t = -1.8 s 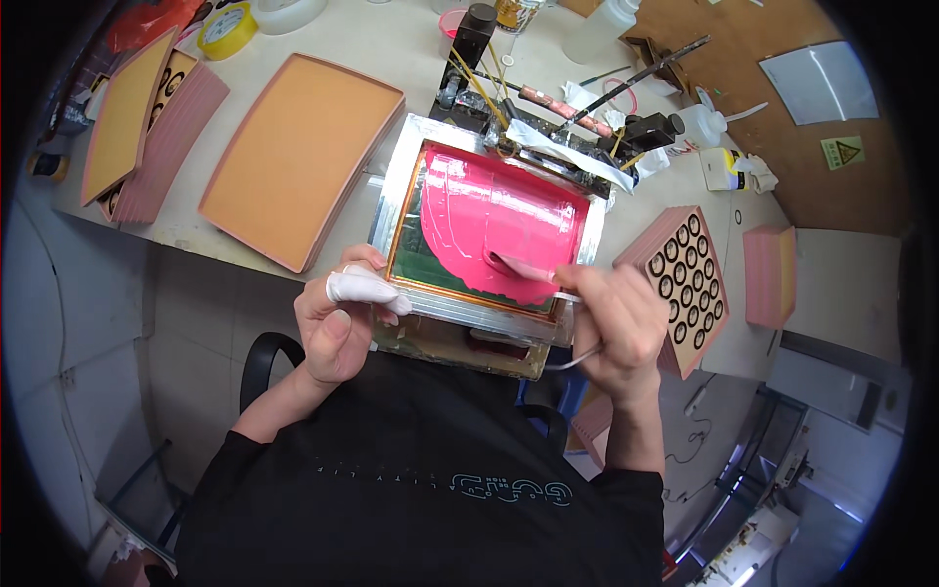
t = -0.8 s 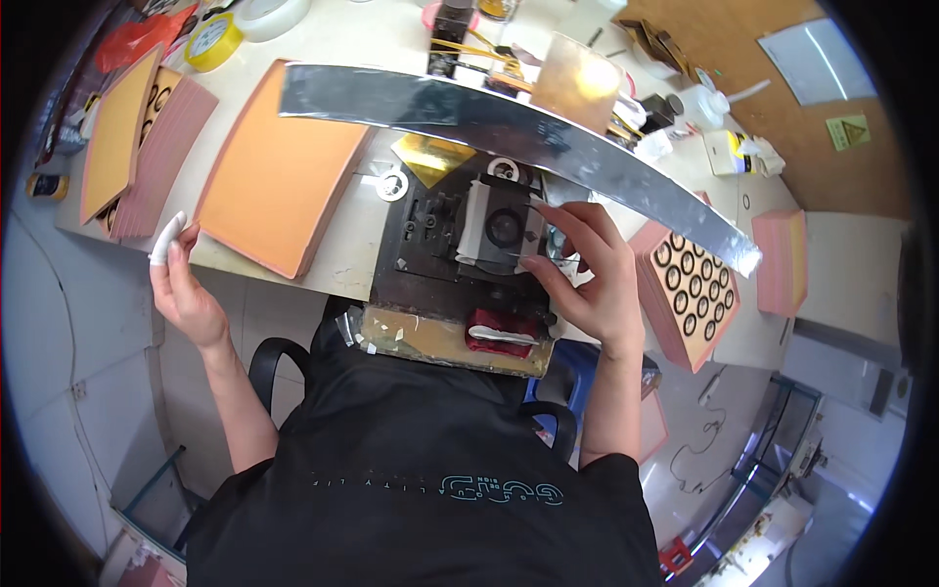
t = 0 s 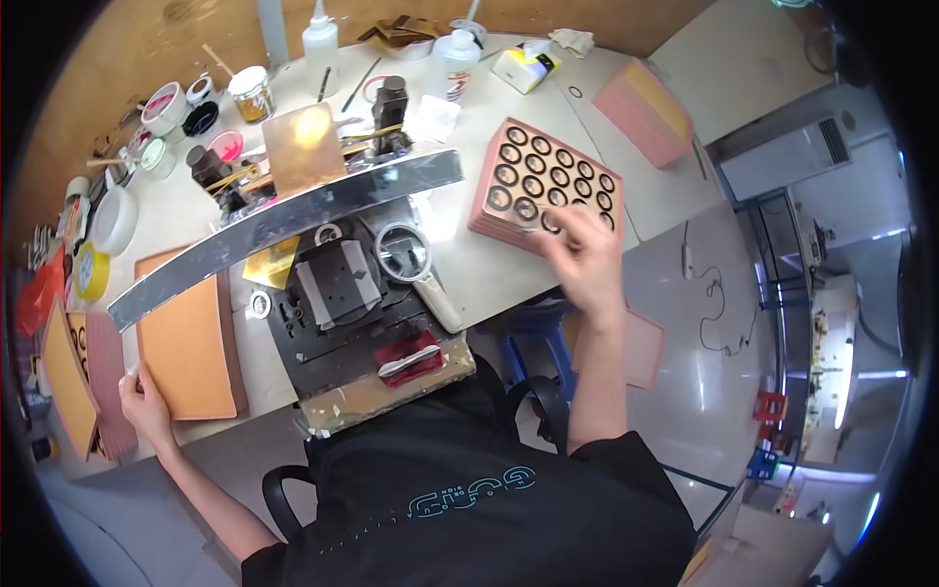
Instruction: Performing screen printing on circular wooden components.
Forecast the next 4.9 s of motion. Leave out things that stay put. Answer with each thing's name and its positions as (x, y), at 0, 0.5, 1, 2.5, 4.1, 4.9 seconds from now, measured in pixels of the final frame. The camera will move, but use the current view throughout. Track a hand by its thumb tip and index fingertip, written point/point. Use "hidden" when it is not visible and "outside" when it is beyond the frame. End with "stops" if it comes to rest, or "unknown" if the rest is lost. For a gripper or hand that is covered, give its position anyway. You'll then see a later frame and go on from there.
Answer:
curved metal tweezers: (549, 229) (637, 258) (435, 402) (622, 211) (620, 193) (632, 206)
empty pink tray with orange liner: (183, 338) (149, 368) (373, 433) (548, 189) (549, 179) (558, 184)
black ring component: (552, 220) (599, 246) (599, 246) hidden hidden hidden
left hand: (140, 366)/(140, 370) (105, 410)/(109, 404) (234, 400)/(233, 385) (251, 349)/(251, 329) (261, 345)/(256, 325) (266, 345)/(261, 323)
right hand: (539, 243)/(546, 218) (621, 259)/(640, 239) (432, 385)/(429, 340) (615, 211)/(614, 202) (613, 199)/(612, 197) (621, 208)/(620, 197)

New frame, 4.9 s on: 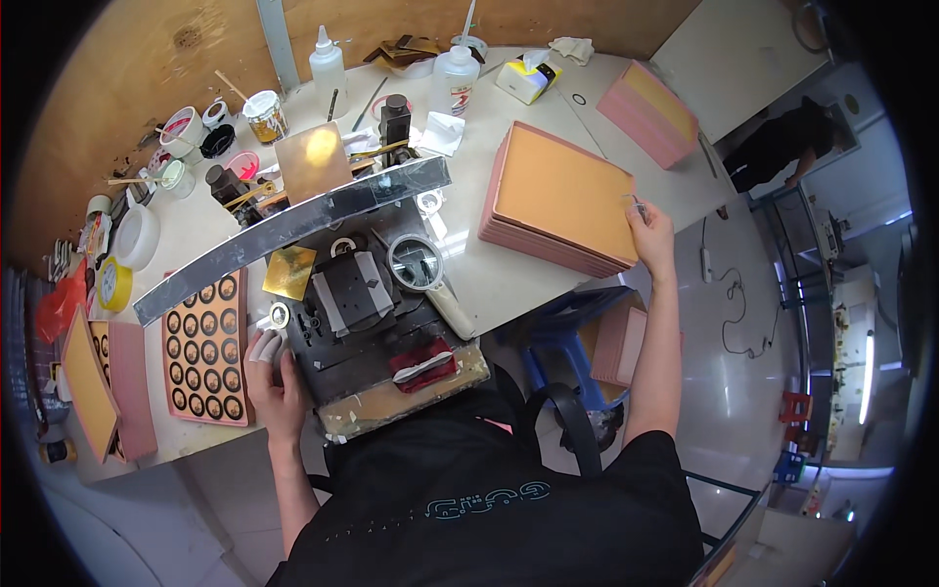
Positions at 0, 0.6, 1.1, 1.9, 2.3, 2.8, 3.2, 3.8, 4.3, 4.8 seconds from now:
curved metal tweezers: (640, 208) (644, 214) (524, 259) (490, 278) (488, 278) (489, 280) (493, 279) (489, 278) (484, 279) hidden
left hand: (285, 357)/(280, 336) (279, 369)/(274, 349) (205, 569)/(290, 458) (175, 319)/(173, 306) (171, 305)/(170, 292) (161, 299)/(160, 286) (132, 311)/(125, 292) (164, 339)/(158, 325) (167, 339)/(164, 324) (226, 345)/(215, 327)
right hand: (630, 211)/(628, 201) (637, 218)/(643, 210) (512, 262)/(516, 247) (504, 278)/(502, 264) (500, 277)/(498, 266) (499, 277)/(497, 266) (501, 275)/(498, 263) (499, 271)/(498, 259) (499, 277)/(497, 265) (511, 283)/(507, 271)

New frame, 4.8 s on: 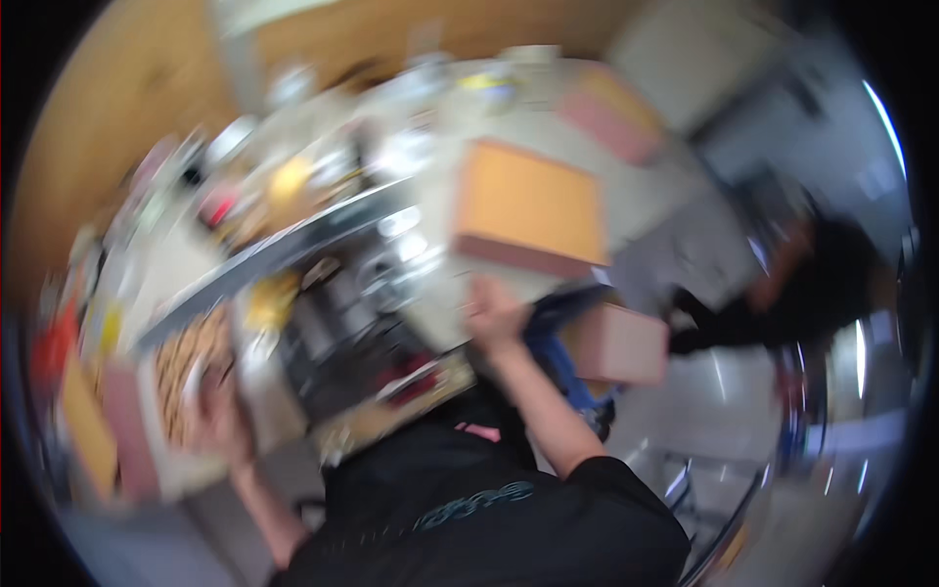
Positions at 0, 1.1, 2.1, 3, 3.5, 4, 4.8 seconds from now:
left hand: (213, 380)/(201, 364) (349, 354)/(338, 338) (348, 353)/(333, 330) (347, 367)/(332, 340) (350, 369)/(333, 327) (348, 377)/(334, 337) (178, 461)/(151, 463)
right hand: (478, 294)/(473, 283) (474, 287)/(474, 280) (477, 286)/(475, 277) (478, 285)/(476, 278) (477, 284)/(476, 278) (478, 285)/(477, 279) (751, 315)/(727, 318)

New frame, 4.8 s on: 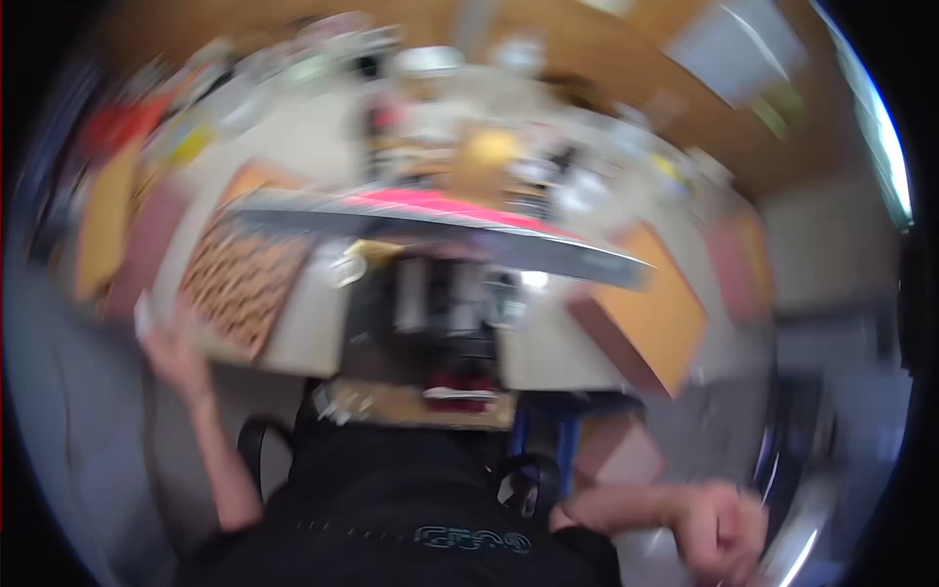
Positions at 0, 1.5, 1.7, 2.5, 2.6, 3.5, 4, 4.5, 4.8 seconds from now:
curved metal tweezers: hidden hidden hidden hidden hidden (496, 427) (562, 381) (578, 338) hidden
red cloth wiper with white handle: (459, 393) (459, 393) (459, 393) (445, 302) (424, 260) (417, 402) stops
black ring component: hidden (434, 301) (434, 301) (434, 301) (434, 301) (429, 302) (431, 305) (415, 303) (415, 303)
left hand: (178, 316)/(150, 300) (217, 317)/(186, 310) (217, 313)/(191, 305) (201, 353)/(159, 329) (204, 361)/(160, 334) (432, 352)/(435, 305) (432, 367)/(436, 309) (311, 581)/(422, 439) outside/(585, 556)
right hand: (752, 506)/(734, 499) (538, 358)/(526, 372) (523, 365)/(514, 359) (493, 320)/(489, 311) (470, 294)/(469, 284) (483, 408)/(479, 396) (546, 365)/(547, 356) (565, 337)/(559, 336) (563, 341)/(555, 344)

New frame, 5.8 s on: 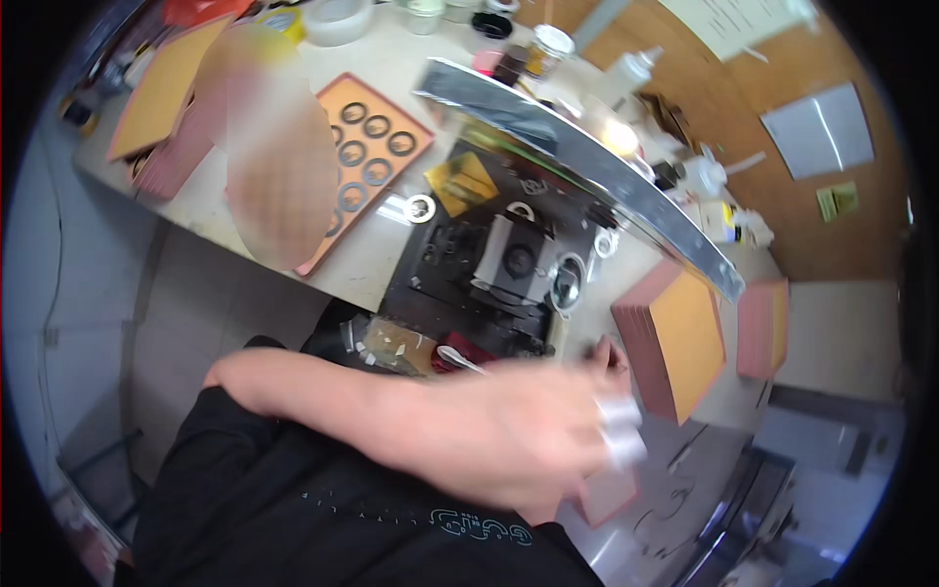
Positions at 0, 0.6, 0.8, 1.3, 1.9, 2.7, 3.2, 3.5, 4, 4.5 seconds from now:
aluminium screen printing frame: (590, 158) (590, 158) (590, 158) (590, 158) (502, 254) (590, 179) stops
flat brass squeegee: (613, 135) (613, 135) (613, 135) (613, 135) (560, 222) (604, 137) stops
curved metal tweezers: hidden (716, 472) (737, 509) (713, 385) (595, 299) (565, 282) (548, 272) (544, 269) (711, 288) (718, 301)
black ring component: (519, 260) (518, 263) (516, 256) (519, 261) (519, 261) (519, 261) (519, 261) (519, 261) (703, 277) hidden
black ring component: (354, 113) (354, 113) (354, 113) (354, 113) (354, 113) hidden hidden (343, 87) (282, 192) (365, 213)
left hand: (577, 475)/(622, 436) (490, 329)/(515, 277) (490, 325)/(516, 273) (365, 198)/(397, 11) (364, 298)/(402, 281) (358, 98)/(360, 91) (350, 99)/(352, 94) (332, 92)/(340, 73) (268, 192)/(274, 170) (481, 237)/(506, 216)
right hand: (605, 349)/(601, 345) (711, 532)/(763, 532) unknown

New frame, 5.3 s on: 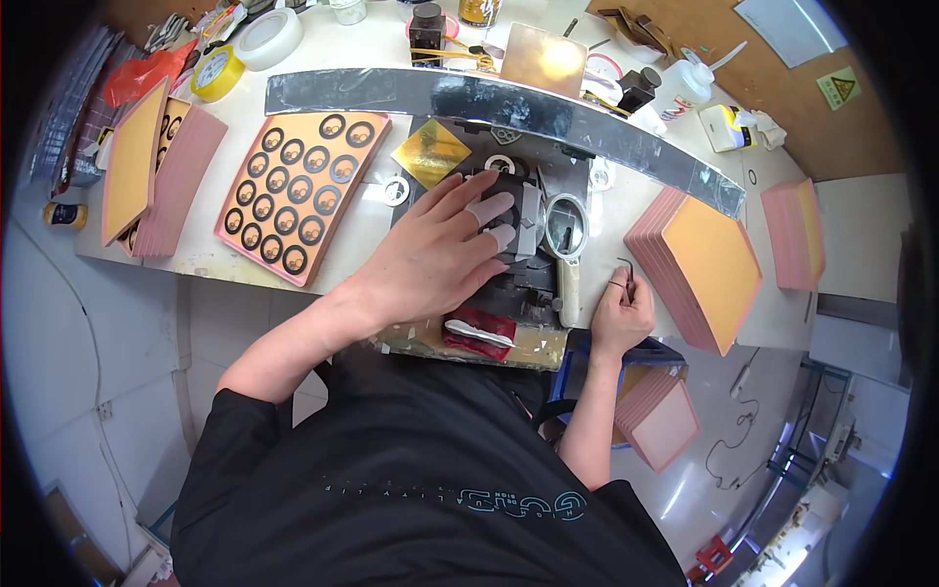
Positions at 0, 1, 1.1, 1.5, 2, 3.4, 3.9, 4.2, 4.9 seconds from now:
aluminium screen printing frame: (514, 110) (514, 110) (514, 110) (514, 110) (470, 106) (519, 112) stops
curved metal tweezers: (628, 279) (632, 288) (627, 295) (602, 327) (558, 379) hidden (535, 224) (538, 219) (737, 223)
red cloth wiper with white handle: (480, 333) (480, 333) (480, 333) (507, 271) (492, 336) stops
black ring component: (499, 217) (503, 218) (499, 219) (499, 217) (499, 217) (499, 217) (499, 217) (499, 217) (722, 208)
black ring component: (332, 126) (332, 126) (332, 126) (332, 126) (332, 126) hidden hidden (290, 133) (339, 197)
left hand: (494, 262)/(486, 245) (497, 284)/(497, 240) (494, 291)/(496, 241) (421, 288)/(425, 200) (199, 263)/(277, 39) (326, 108)/(325, 107) (310, 117)/(318, 105) (291, 136)/(287, 108) (339, 198)/(343, 180)
right hand: (624, 272)/(624, 278) (625, 278)/(628, 281) (593, 304)/(596, 297) (548, 288)/(541, 276) (549, 338)/(548, 325) (674, 110)/(687, 82) (541, 243)/(540, 197) (547, 244)/(542, 204) (726, 231)/(737, 222)

